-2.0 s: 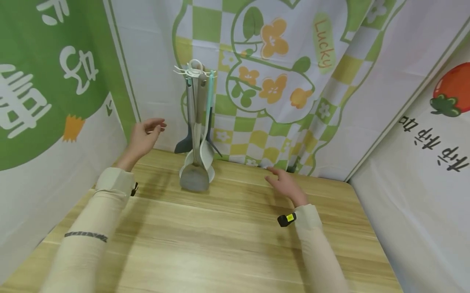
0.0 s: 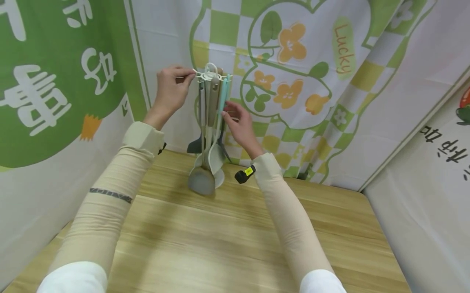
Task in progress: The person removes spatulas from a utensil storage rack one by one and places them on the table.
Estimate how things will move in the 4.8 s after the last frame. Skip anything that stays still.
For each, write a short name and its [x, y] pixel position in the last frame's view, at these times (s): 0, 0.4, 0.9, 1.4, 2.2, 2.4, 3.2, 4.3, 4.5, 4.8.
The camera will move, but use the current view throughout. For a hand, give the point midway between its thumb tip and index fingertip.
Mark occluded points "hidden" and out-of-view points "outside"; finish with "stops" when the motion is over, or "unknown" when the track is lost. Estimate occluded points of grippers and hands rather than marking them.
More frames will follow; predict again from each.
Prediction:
white spatula with mint handle: [218, 133] [218, 133] [216, 133] [217, 134] [221, 132] [223, 132] [231, 133] [245, 146] [245, 148] [247, 149]
right hand: [219, 108] [220, 106] [215, 107] [213, 108] [216, 105] [219, 104] [231, 109] [245, 124] [245, 126] [246, 128]

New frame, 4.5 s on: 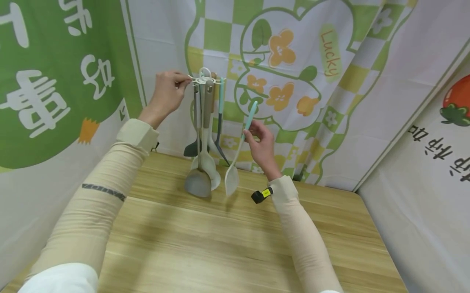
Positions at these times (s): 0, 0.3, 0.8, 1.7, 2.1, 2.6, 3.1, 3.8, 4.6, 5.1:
white spatula with mint handle: [239, 149] [241, 150] [242, 152] [244, 155] [245, 156] [244, 159] [245, 161] [244, 168] [243, 176] [243, 178]
right hand: [238, 128] [240, 129] [241, 131] [243, 134] [242, 136] [242, 137] [243, 140] [243, 144] [242, 151] [241, 153]

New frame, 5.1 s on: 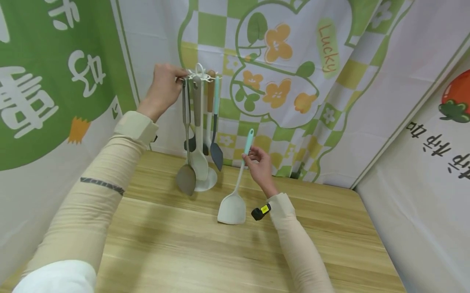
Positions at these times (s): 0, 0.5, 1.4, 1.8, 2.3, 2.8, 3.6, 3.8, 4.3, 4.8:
white spatula with mint handle: [239, 177] [240, 179] [237, 195] [236, 197] [237, 199] [236, 202] [235, 203] stops
right hand: [238, 151] [238, 155] [235, 169] [235, 172] [236, 177] [234, 181] stops

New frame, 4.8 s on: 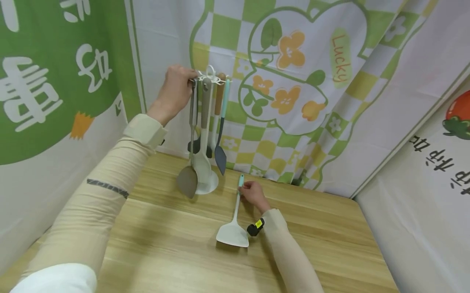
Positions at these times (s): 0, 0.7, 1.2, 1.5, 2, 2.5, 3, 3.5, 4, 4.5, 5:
dark blue spatula with mint handle: [221, 129] [221, 129] [221, 129] [221, 129] [221, 129] [221, 128] [218, 133] [225, 137] [229, 136] [239, 143] [251, 153]
right hand: [234, 185] [234, 172] [230, 146] [226, 132] [222, 120] [217, 118] [217, 112] [218, 111] [225, 109] [237, 117] [249, 127]

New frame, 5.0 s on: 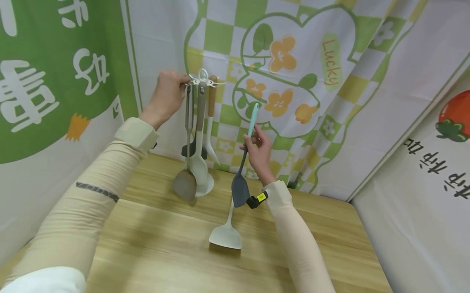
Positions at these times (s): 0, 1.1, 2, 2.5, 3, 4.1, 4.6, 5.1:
dark blue spatula with mint handle: [245, 155] [260, 173] [266, 191] [266, 198] [264, 204] [263, 214] stops
right hand: [243, 130] [260, 146] [264, 163] [265, 169] [262, 174] [258, 184] stops

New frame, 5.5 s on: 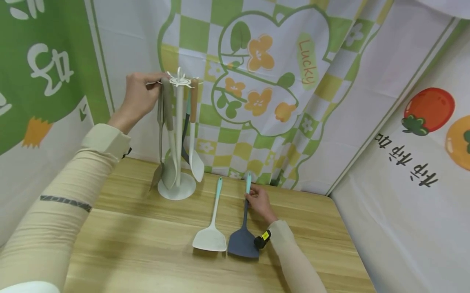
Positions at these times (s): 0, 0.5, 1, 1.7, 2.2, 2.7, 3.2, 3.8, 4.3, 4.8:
right hand: [239, 189] [238, 192] [238, 193] [239, 195] [241, 193] [236, 191] [227, 182] [216, 165] [204, 155] [195, 138]

